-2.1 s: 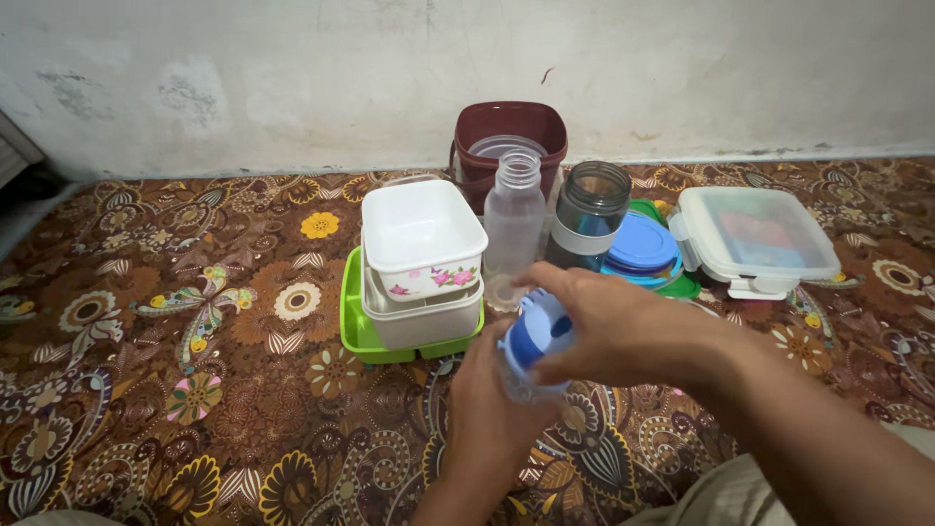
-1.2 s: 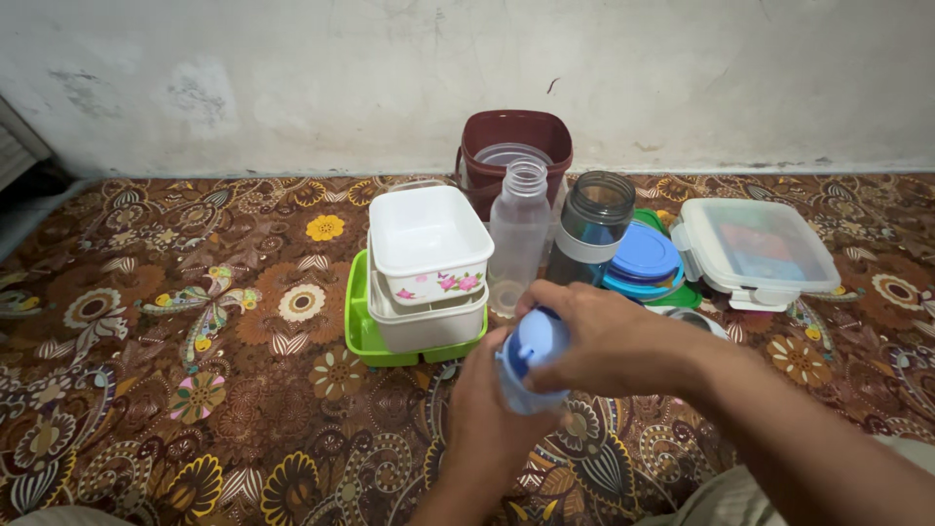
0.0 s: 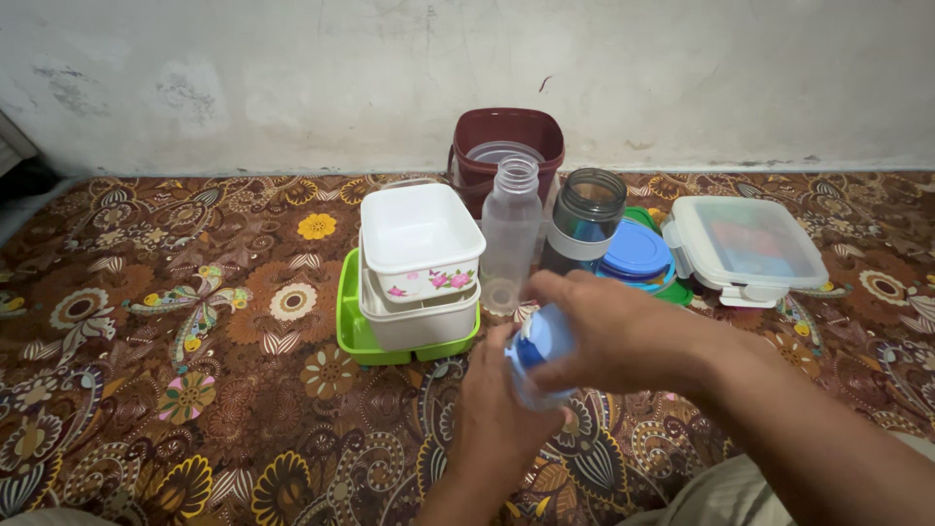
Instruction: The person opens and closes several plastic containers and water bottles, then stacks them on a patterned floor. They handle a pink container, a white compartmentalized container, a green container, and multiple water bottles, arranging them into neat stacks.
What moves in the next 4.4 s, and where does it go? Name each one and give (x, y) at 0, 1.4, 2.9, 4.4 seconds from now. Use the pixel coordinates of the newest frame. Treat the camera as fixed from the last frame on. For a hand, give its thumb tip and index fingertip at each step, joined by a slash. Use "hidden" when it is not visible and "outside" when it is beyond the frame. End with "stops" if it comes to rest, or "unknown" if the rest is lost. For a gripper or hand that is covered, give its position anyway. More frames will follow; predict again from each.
light blue translucent kids' bottle: (532, 392) (522, 354) (530, 317) (503, 337)
blue bottle cap with star and straw: (544, 345) (755, 168) (599, 352) (587, 358)
left hand: (572, 416)/(514, 320) (549, 372)/(500, 300) (559, 336)/(517, 256) (371, 245)/(338, 245)
right hand: (537, 383)/(530, 303) (729, 163)/(719, 128) (630, 336)/(621, 342) (491, 241)/(489, 234)

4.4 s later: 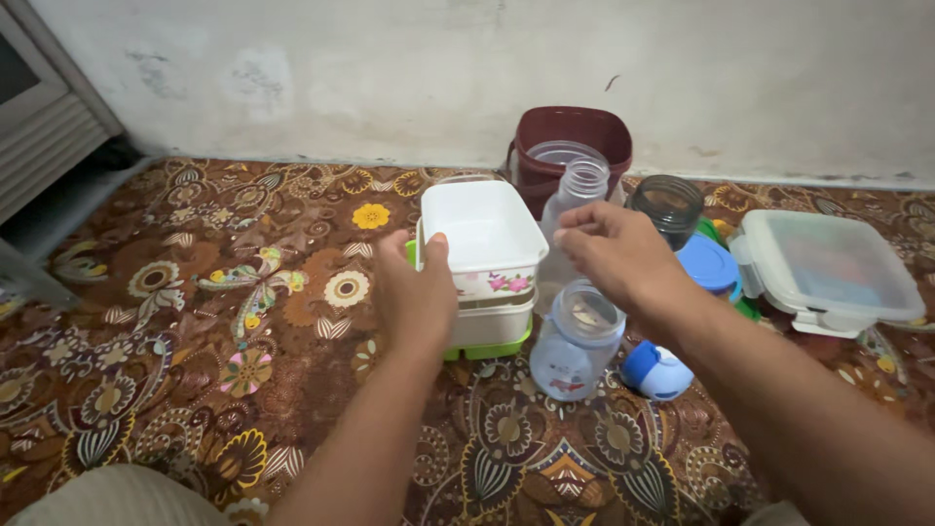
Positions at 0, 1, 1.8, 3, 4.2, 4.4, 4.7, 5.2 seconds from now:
white container with pink flowers: (482, 237) (464, 232) (272, 206) (428, 270) (432, 337) stops
beige divided lunch box: (489, 321) (473, 319) (291, 304) (437, 351) stops
green divided lunch box: (482, 348) (482, 348) (439, 299) (446, 142) (422, 240) (433, 237) (442, 247) (444, 247)
left hand: (438, 235)/(402, 233) (434, 304)/(415, 298) (248, 294)/(259, 287) (389, 341)/(377, 334) (350, 242)/(369, 242) (366, 256)/(373, 261) (376, 266)/(381, 270) (378, 263)/(371, 258)
right hand: (561, 238)/(557, 230) (527, 240)/(522, 232) (480, 381)/(446, 343) (504, 146)/(499, 127) (458, 301)/(437, 293) (464, 299)/(443, 293) (464, 304)/(445, 298) (460, 318)/(449, 299)

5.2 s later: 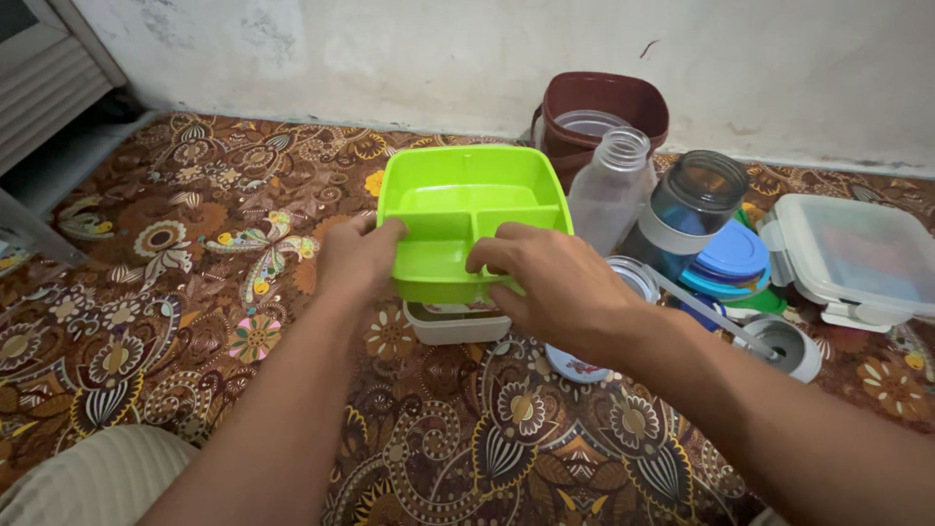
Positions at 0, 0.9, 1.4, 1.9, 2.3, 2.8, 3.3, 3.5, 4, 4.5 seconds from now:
translucent clip-on lid: (856, 253) (923, 229) (857, 243) (876, 244) outside outside (468, 163) (478, 188) (470, 215) (475, 217)
left hand: (400, 230)/(392, 225) (881, 173)/(848, 154) (815, 238)/(779, 247) (833, 239)/(803, 249) outside outside (374, 176)/(356, 161) (391, 204)/(372, 187) (381, 225)/(378, 212) (369, 215)/(380, 206)
right hand: (489, 292)/(476, 271) outside outside/(930, 296) outside outside outside (594, 163)/(587, 169) (587, 185)/(586, 194) (566, 212)/(563, 214) (570, 219)/(569, 220)

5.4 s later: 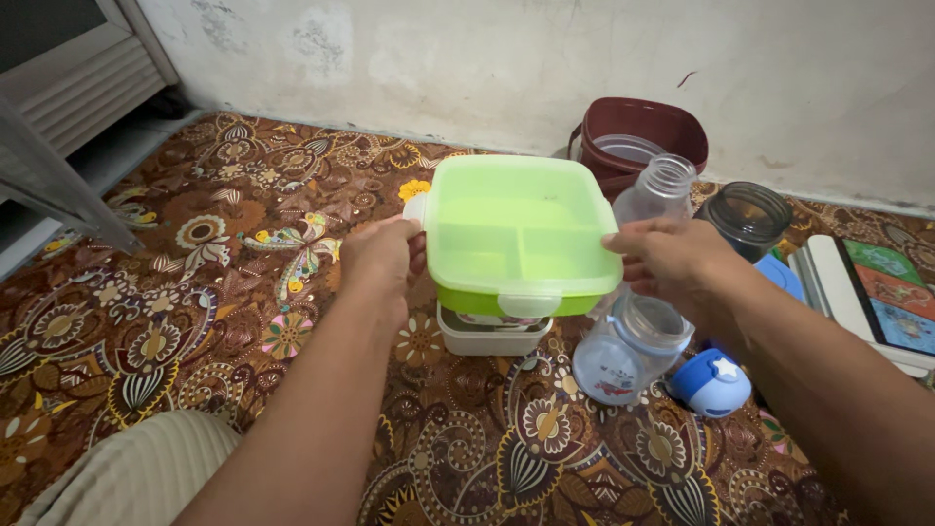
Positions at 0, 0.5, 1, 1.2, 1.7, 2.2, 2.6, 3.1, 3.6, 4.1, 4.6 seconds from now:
green divided lunch box: (522, 241) (521, 243) (500, 218) (508, 208) (516, 220) (520, 229) (526, 234) (518, 190) (526, 256) (528, 258) (347, 259)
translucent clip-on lid: (522, 226) (521, 228) (500, 205) (508, 197) (516, 211) (520, 220) (526, 225) (518, 175) (529, 250) (530, 252) (347, 250)
left hand: (417, 223)/(418, 214) (430, 210)/(429, 214) (387, 183)/(431, 192) (390, 166)/(443, 168) (401, 187)/(443, 181) (415, 202)/(454, 199) (426, 206)/(463, 207) (376, 135)/(412, 154) (428, 159)/(474, 174) (410, 143)/(501, 172) (239, 153)/(307, 191)
right hand: (610, 240)/(613, 239) (598, 221)/(592, 241) (582, 177)/(561, 193) (610, 123)/(559, 156) (618, 164)/(568, 179) (615, 173)/(560, 184) (619, 164)/(560, 180) (618, 155)/(575, 168) (632, 107)/(574, 152) (613, 122)/(547, 168) (410, 229)/(440, 214)

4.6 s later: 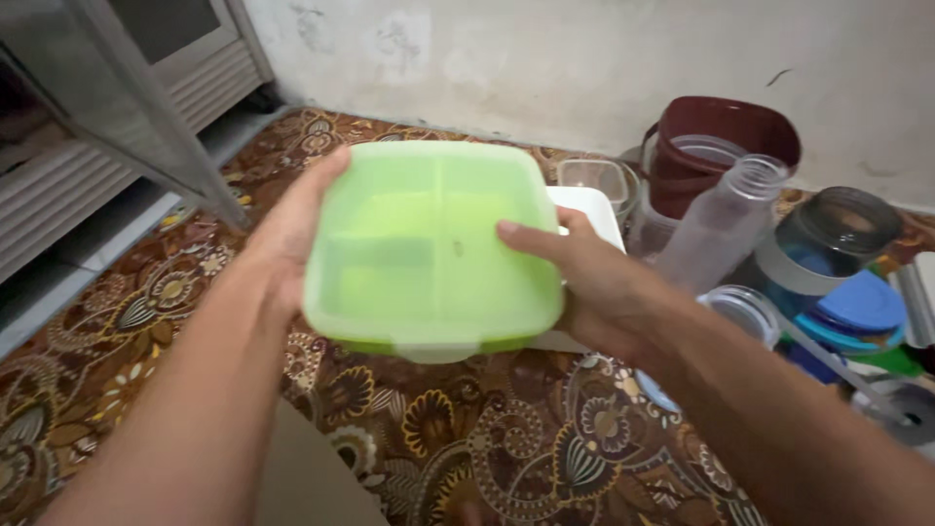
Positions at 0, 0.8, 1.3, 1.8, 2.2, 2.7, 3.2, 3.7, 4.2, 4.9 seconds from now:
white container with pink flowers: (584, 219) (584, 219) (584, 219) (584, 219) (584, 219) (584, 219) (575, 258) (574, 204) (589, 182) (551, 301)
beige divided lunch box: (562, 340) (562, 340) (562, 340) (562, 340) (562, 340) (563, 335) (564, 330) (564, 328) (488, 308) (451, 170)
green divided lunch box: (434, 251) (396, 308) (396, 321) (394, 304) (394, 302) (420, 293) stops
translucent clip-on lid: (434, 243) (394, 299) (394, 313) (393, 297) (393, 295) (420, 285) stops
left hand: (350, 149)/(400, 186) (335, 297)/(339, 289) (339, 315)/(293, 330) (374, 328)/(300, 359) (373, 327)/(305, 346) (398, 290)/(331, 278) (526, 310)/(502, 303) (517, 354)/(486, 324) (399, 301)/(386, 315) (388, 239)/(401, 248)
right hand: (497, 226)/(520, 215) (426, 304)/(431, 289) (444, 324)/(455, 294) (434, 320)/(457, 253) (439, 320)/(459, 255) (464, 266)/(465, 236) (613, 283)/(642, 241) (625, 239)/(634, 223) (631, 225)/(651, 200) (589, 338)/(598, 313)

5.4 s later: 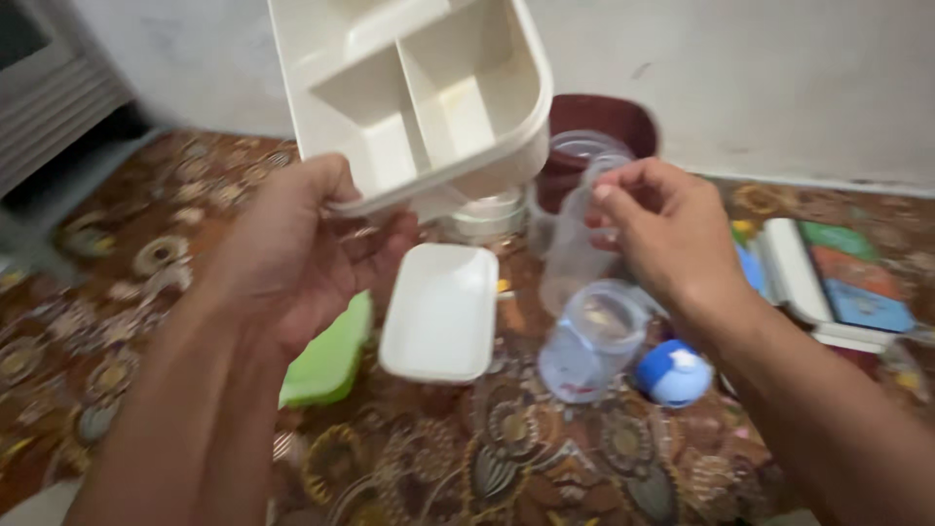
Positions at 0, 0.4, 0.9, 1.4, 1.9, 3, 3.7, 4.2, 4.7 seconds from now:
beige divided lunch box: (416, 95) (824, 62) (890, 175) (875, 191) (887, 173) (372, 256) (416, 377) (421, 379) (415, 372)
Pokemon lunch box lid: (839, 278) (839, 278) (841, 311) (879, 301) outside (523, 125) (459, 226) (458, 232) (448, 237)
left hand: (368, 197)/(384, 181) (786, 133)/(751, 152) (839, 185)/(826, 225) (827, 197)/(810, 233) (824, 176)/(815, 211) (304, 286)/(325, 288) (323, 293)/(364, 305) (307, 283)/(373, 285) (273, 263)/(368, 254)
right hand: (600, 196)/(594, 198) (869, 265)/(856, 265) (860, 322)/(835, 338) (890, 293)/(874, 297) (919, 311)/(912, 284) (668, 54)/(631, 79) (507, 120)/(493, 135) (502, 127)/(494, 141) (491, 127)/(478, 142)

